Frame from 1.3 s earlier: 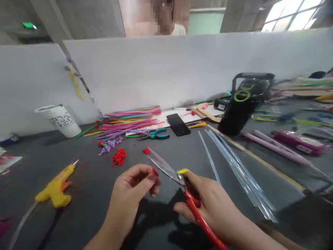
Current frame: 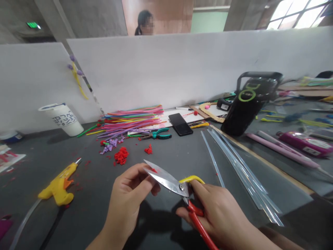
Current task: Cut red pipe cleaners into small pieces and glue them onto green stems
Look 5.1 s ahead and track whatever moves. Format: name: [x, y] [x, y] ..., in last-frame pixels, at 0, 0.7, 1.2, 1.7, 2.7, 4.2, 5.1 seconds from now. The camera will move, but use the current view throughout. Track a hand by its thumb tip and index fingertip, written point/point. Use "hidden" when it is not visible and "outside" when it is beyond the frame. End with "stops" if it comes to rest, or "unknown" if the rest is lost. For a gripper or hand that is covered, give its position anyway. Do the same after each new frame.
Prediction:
scissors with red and yellow handles: [183, 189] [185, 186] [181, 172] [191, 160] [182, 172] [168, 181] [169, 181]
small red pipe cleaner piece: [153, 171] [157, 172] [173, 188] [173, 186] [160, 171] [140, 162] [141, 163]
left hand: [153, 177]/[155, 177] [157, 175]/[157, 176] [173, 194]/[175, 200] [175, 188]/[172, 191] [162, 175]/[159, 175] [141, 168]/[141, 167] [142, 165]/[142, 164]
right hand: [178, 210]/[195, 204] [179, 200]/[196, 204] [179, 191]/[181, 193] [179, 175]/[183, 182] [173, 196]/[184, 186] [162, 197]/[177, 194] [164, 192]/[178, 197]

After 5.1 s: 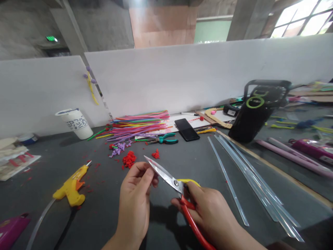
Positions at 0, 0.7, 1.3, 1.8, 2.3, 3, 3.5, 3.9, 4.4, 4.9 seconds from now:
scissors with red and yellow handles: [178, 186] [192, 173] [191, 163] [197, 169] [188, 167] [173, 162] [169, 158] [170, 168] [178, 180] [180, 185]
small red pipe cleaner piece: hidden hidden hidden [155, 153] [159, 161] [167, 180] [163, 176] [159, 173] [155, 168] [152, 166]
left hand: [153, 169]/[153, 168] [125, 158]/[128, 164] [156, 157]/[161, 160] [151, 156]/[156, 155] [154, 162]/[156, 162] [167, 184]/[166, 178] [174, 181]/[171, 179] [174, 188]/[171, 187] [156, 172]/[154, 171] [155, 173]/[153, 169]
right hand: [174, 197]/[188, 203] [188, 183]/[201, 191] [185, 169]/[198, 180] [191, 181]/[201, 190] unknown

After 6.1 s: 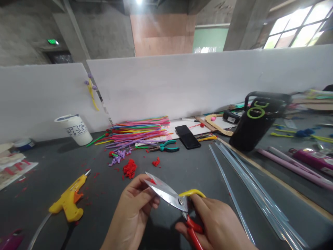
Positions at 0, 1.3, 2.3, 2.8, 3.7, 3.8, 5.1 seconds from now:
scissors with red and yellow handles: [182, 203] [191, 186] [180, 189] [185, 199] [186, 205] [186, 206] [196, 181]
small red pipe cleaner piece: [153, 182] [167, 193] [178, 198] [157, 183] [157, 185] [157, 185] [181, 206]
left hand: [156, 188]/[152, 180] [169, 196]/[165, 190] [182, 208]/[178, 205] [161, 188]/[160, 192] [159, 188]/[160, 189] [158, 189]/[160, 190] [182, 207]/[182, 214]
right hand: [177, 224]/[192, 216] [182, 200]/[190, 210] [184, 206]/[189, 209] [181, 229]/[191, 211] [181, 228]/[197, 219] [180, 227]/[197, 220] [185, 200]/[185, 205]

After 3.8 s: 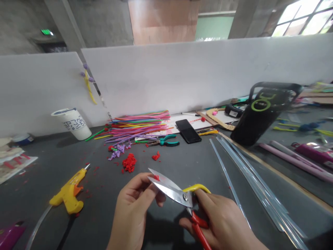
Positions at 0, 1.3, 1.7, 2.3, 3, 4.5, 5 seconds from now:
scissors with red and yellow handles: [186, 199] [197, 175] [190, 178] [190, 178] [186, 192] [187, 198] [195, 176]
small red pipe cleaner piece: [157, 178] [181, 199] [180, 204] [185, 201] [159, 181] [157, 178] [181, 202]
left hand: [158, 182]/[160, 183] [182, 200]/[182, 207] [180, 195]/[182, 211] [185, 202]/[181, 206] [161, 184]/[161, 186] [160, 186]/[161, 183] [188, 208]/[182, 210]
right hand: [180, 219]/[197, 212] [185, 193]/[185, 198] [181, 198]/[184, 202] [188, 198]/[188, 198] [182, 218]/[193, 207] [182, 216]/[199, 215] [184, 197]/[182, 201]

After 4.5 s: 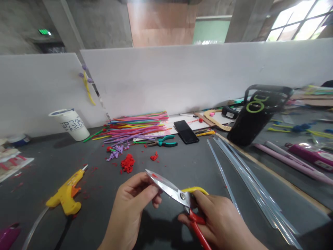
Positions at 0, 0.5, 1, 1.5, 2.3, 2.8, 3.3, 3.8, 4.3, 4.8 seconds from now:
scissors with red and yellow handles: [184, 198] [192, 176] [183, 181] [184, 188] [184, 196] [184, 197] [184, 199] [184, 196] [183, 197] [193, 183]
small red pipe cleaner piece: [155, 178] [179, 201] [170, 191] [162, 182] [154, 177] [154, 177] [153, 177] [153, 175] [152, 176] [165, 187]
left hand: [158, 185]/[158, 183] [185, 207]/[179, 209] [181, 206]/[179, 211] [166, 188]/[164, 190] [157, 183]/[160, 186] [157, 184]/[159, 186] [158, 183]/[159, 186] [156, 183]/[158, 185] [156, 183]/[157, 186] [168, 190]/[166, 194]
right hand: [179, 215]/[196, 214] [181, 197]/[180, 200] [185, 204]/[188, 204] [175, 212]/[188, 201] [180, 218]/[194, 208] [178, 218]/[193, 210] [178, 217]/[193, 214] [179, 215]/[194, 211] [176, 216]/[192, 212] [183, 197]/[192, 205]

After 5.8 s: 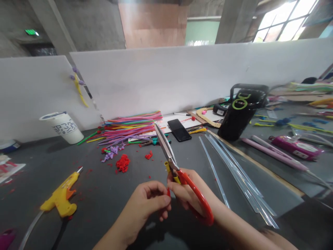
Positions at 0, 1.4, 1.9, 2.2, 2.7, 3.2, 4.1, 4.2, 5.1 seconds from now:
scissors with red and yellow handles: [176, 170] [182, 160] [181, 159] [181, 159] [174, 170] [182, 158] [173, 180] [175, 183] [174, 189]
small red pipe cleaner piece: hidden hidden hidden [151, 155] [165, 184] [174, 181] [150, 172] [150, 172] [145, 170]
left hand: [173, 196]/[169, 201] [134, 155]/[136, 157] [154, 155]/[153, 150] [153, 157]/[153, 158] [168, 188]/[169, 191] [172, 190]/[167, 199] [152, 172]/[151, 175] [151, 173]/[151, 176] [147, 174]/[148, 176]
right hand: [170, 187]/[172, 189] [174, 172]/[178, 176] [173, 170]/[177, 175] [173, 171]/[177, 176] [168, 184]/[169, 186] [176, 178]/[177, 179] [169, 203]/[179, 191] [170, 208]/[181, 195] [169, 207]/[183, 201]

